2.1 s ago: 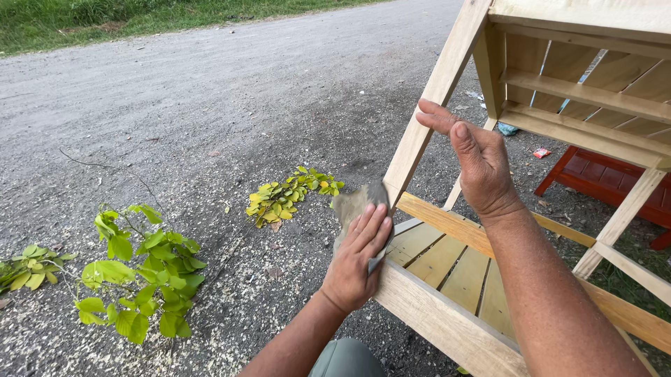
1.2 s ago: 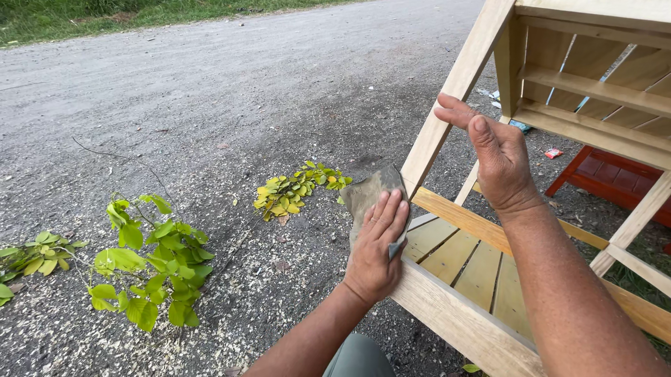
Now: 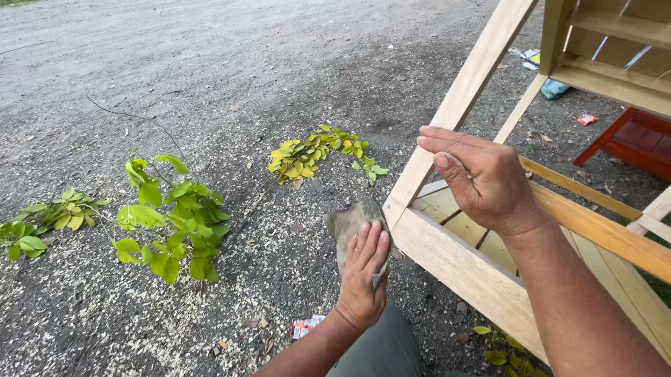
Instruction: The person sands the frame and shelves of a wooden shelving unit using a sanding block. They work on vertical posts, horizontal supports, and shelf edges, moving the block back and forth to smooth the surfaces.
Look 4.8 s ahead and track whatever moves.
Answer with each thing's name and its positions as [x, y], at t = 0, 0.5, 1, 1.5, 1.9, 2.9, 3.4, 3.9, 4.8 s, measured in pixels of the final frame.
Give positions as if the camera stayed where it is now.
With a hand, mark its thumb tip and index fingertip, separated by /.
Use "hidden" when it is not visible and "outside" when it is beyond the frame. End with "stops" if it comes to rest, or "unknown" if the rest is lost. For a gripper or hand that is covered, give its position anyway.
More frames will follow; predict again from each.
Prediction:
grey folded sandpaper sheet: [356, 235] [358, 236] [360, 253] [364, 248] [357, 258] [356, 268] [365, 244] [319, 219] [399, 218]
left hand: [387, 261]/[389, 224] [379, 262]/[383, 227] [377, 295]/[391, 272] [380, 293]/[375, 276] [375, 296]/[366, 290] [382, 300]/[371, 296] [388, 293]/[382, 287] [329, 234]/[337, 220] [407, 223]/[396, 191]
right hand: [433, 152]/[422, 141] [432, 151]/[419, 143] [433, 151]/[422, 145] [440, 152]/[428, 144] [440, 152]/[429, 144] [441, 153]/[429, 147] [440, 157]/[430, 149] [442, 158]/[430, 150] [508, 135]/[454, 134]

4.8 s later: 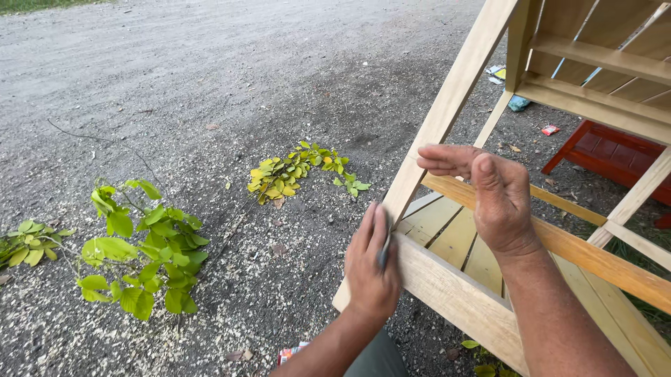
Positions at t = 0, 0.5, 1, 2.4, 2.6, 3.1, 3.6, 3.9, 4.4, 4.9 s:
grey folded sandpaper sheet: [384, 236] [387, 180] [373, 216] [475, 193] [453, 186] [440, 183] [451, 205] [636, 301] [581, 265] [537, 257]
left hand: [392, 240]/[379, 208] [416, 215]/[417, 169] [377, 217]/[386, 187] [492, 237]/[528, 207] [475, 224]/[497, 188] [476, 198]/[479, 181] [463, 195]/[458, 202] [643, 296]/[610, 286] [605, 256]/[566, 255] [546, 267]/[535, 241]
right hand: [486, 154]/[434, 152] [537, 142]/[482, 114] [540, 174]/[494, 149] outside outside outside outside outside outside outside

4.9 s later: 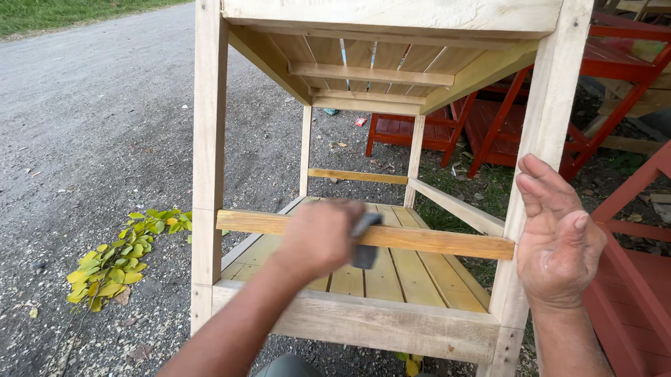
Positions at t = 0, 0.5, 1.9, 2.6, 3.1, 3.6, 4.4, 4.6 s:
grey folded sandpaper sheet: [365, 235] [403, 236] [349, 224] [457, 232] [264, 213] [453, 250] [501, 234] [406, 232]
left hand: [372, 239]/[359, 222] [410, 237]/[391, 224] [360, 262]/[387, 233] [445, 277]/[487, 252] [271, 228]/[283, 195] [445, 252]/[447, 233] [489, 239]/[488, 234] [389, 229]/[411, 212]
right hand: [581, 214]/[526, 188] [491, 203]/[477, 195] [568, 202]/[508, 185] [519, 201]/[476, 170] [484, 192]/[460, 181] [491, 193]/[466, 184] [513, 187]/[481, 179] [509, 184]/[487, 178]

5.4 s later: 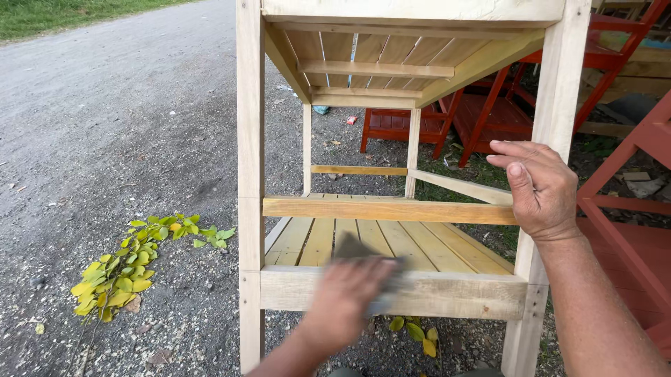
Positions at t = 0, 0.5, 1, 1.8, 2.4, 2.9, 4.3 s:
grey folded sandpaper sheet: [367, 268] [479, 276] [320, 267] [455, 283] [470, 311] [325, 287] [444, 274]
left hand: [376, 293]/[390, 257] [483, 309]/[504, 272] [347, 293]/[342, 264] [457, 332]/[489, 295] [464, 361]/[494, 324] [345, 320]/[355, 287] [410, 239]/[416, 232]
right hand: [508, 157]/[493, 159] [510, 159]/[496, 163] [511, 162]/[494, 168] [501, 160]/[487, 160] [496, 161]/[484, 164] [498, 158]/[486, 168] [482, 283]/[469, 281]

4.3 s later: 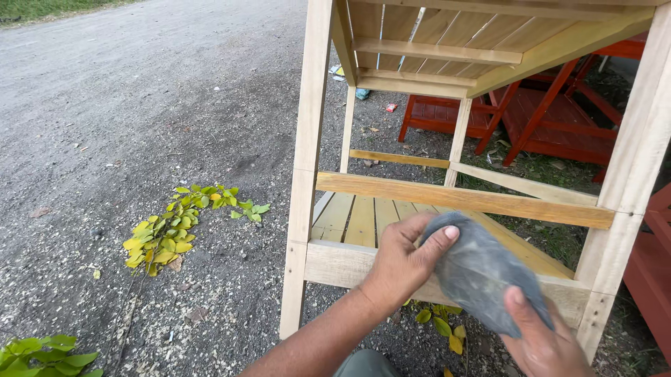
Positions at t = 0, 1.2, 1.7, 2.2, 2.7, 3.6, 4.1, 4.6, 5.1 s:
grey folded sandpaper sheet: [483, 272] [366, 258] [367, 256] [359, 272] [368, 275] [425, 289] [358, 274] [336, 264] [328, 249]
left hand: [456, 232]/[461, 225] [426, 211]/[421, 185] [421, 212]/[422, 186] [426, 211]/[426, 182] [427, 211]/[428, 184] [422, 210]/[423, 184] [390, 206]/[409, 169] [362, 190]/[376, 166] [363, 185]/[376, 171]
right hand: [523, 287]/[506, 284] [357, 287]/[331, 262] [364, 289]/[335, 263] [363, 307]/[334, 283] [369, 315]/[341, 286] [423, 327]/[401, 299] [364, 304]/[337, 280] [338, 292]/[309, 269] [308, 282]/[283, 262]

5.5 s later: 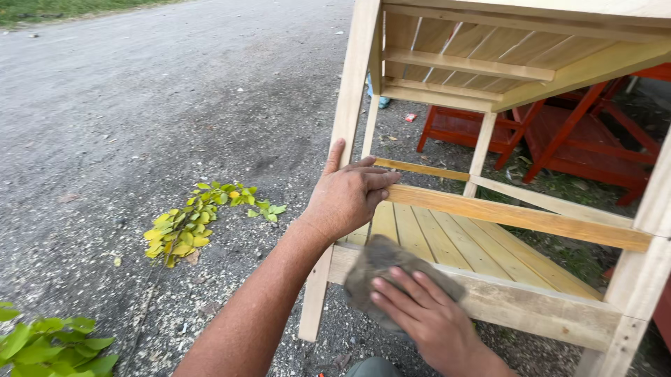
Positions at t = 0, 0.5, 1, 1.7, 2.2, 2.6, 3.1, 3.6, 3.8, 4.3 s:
grey folded sandpaper sheet: [398, 283] [484, 302] [550, 314] [598, 317] [604, 278] [601, 278] [611, 251] [599, 290] [576, 340] outside
left hand: [385, 192]/[396, 177] [482, 221]/[476, 192] [519, 228]/[516, 199] [533, 233]/[524, 217] [544, 237]/[533, 221] [541, 237]/[530, 221] [544, 242]/[536, 209] [543, 240]/[537, 207] stops
right hand: [403, 312]/[375, 292] [487, 344]/[465, 306] [527, 354]/[529, 307] [565, 345]/[582, 312] [577, 318]/[596, 284] [579, 314]/[596, 277] [586, 294]/[601, 258] [576, 329]/[596, 297] [560, 368]/[578, 335] outside/[560, 363]

